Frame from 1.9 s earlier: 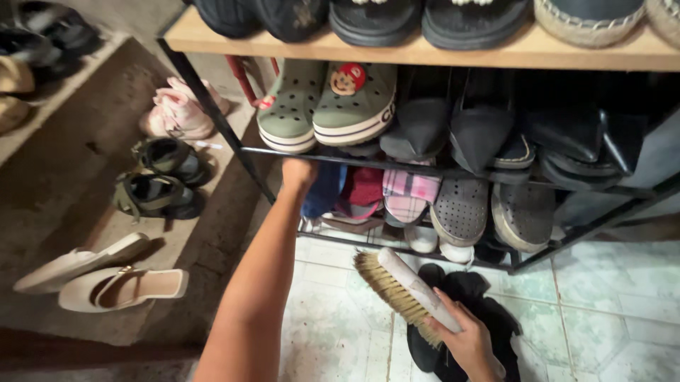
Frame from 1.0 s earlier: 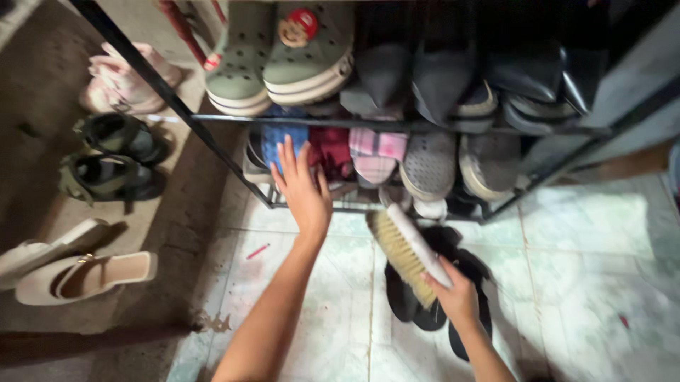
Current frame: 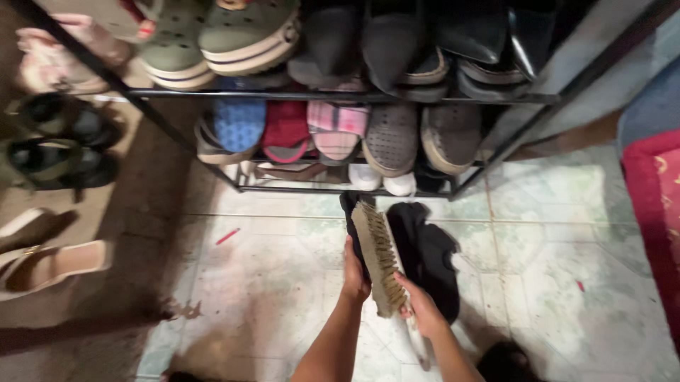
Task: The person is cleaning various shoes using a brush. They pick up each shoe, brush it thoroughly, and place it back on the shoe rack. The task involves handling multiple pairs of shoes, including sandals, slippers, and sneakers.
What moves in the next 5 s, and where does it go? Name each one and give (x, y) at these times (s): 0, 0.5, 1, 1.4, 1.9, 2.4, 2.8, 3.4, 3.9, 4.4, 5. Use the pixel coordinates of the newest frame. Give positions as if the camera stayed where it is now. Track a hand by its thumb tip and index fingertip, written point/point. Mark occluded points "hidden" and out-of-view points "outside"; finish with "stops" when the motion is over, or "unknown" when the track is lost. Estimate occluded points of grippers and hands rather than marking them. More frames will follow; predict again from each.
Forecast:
white hand brush with pale bristles: (380, 260) (274, 291) (248, 305) (307, 263) (332, 249) (330, 247) (273, 292) (259, 297) (267, 277) (300, 247) (272, 288)
black soft slipper: (356, 233) (281, 251) (257, 265) (248, 296) (249, 293) (252, 295) (254, 270) (264, 279) (256, 292) (233, 297) (251, 269)
left hand: (346, 240)/(369, 233) (265, 251)/(293, 254) (239, 257)/(270, 262) (239, 260)/(268, 266) (243, 257)/(270, 266) (246, 258)/(272, 266) (235, 254)/(258, 256) (248, 257)/(280, 259) (244, 251)/(280, 261) (220, 251)/(260, 261) (229, 238)/(264, 255)
right hand: (396, 276)/(389, 283) (320, 302)/(322, 268) (297, 313)/(294, 280) (338, 287)/(343, 252) (361, 278)/(368, 243) (356, 276)/(359, 241) (311, 306)/(304, 277) (308, 307)/(304, 270) (310, 295)/(305, 260) (338, 279)/(341, 244) (319, 309)/(315, 278)

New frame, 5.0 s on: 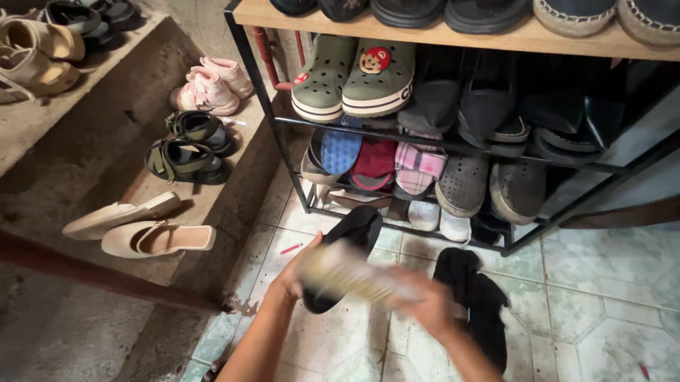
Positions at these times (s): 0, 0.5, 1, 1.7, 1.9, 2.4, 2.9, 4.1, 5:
white hand brush with pale bristles: (353, 276) (386, 252) (428, 244) (429, 253) (420, 253) (412, 259) (426, 260) (489, 298) (404, 279)
black soft slipper: (342, 255) (337, 275) (349, 272) (349, 172) (345, 157) (341, 156) stops
black soft slipper: (454, 280) (454, 280) (454, 280) (454, 280) (454, 280) (454, 280) (454, 280) (415, 270) (368, 272)
black soft slipper: (486, 320) (486, 320) (486, 320) (486, 320) (486, 320) (486, 320) (486, 320) (486, 320) (398, 289)
left hand: (320, 231)/(343, 252) (325, 239)/(351, 252) (342, 258)/(355, 264) (338, 160)/(334, 151) (331, 132)/(323, 132) (322, 134)/(314, 132) (389, 180)/(377, 155) (390, 300)/(382, 299) (359, 313)/(340, 311)
right hand: (388, 303)/(391, 274) (412, 281)/(421, 253) (442, 272)/(456, 246) (442, 277)/(451, 259) (433, 279)/(443, 260) (426, 280)/(435, 263) (438, 279)/(446, 266) (490, 314)/(489, 319) (407, 295)/(408, 295)

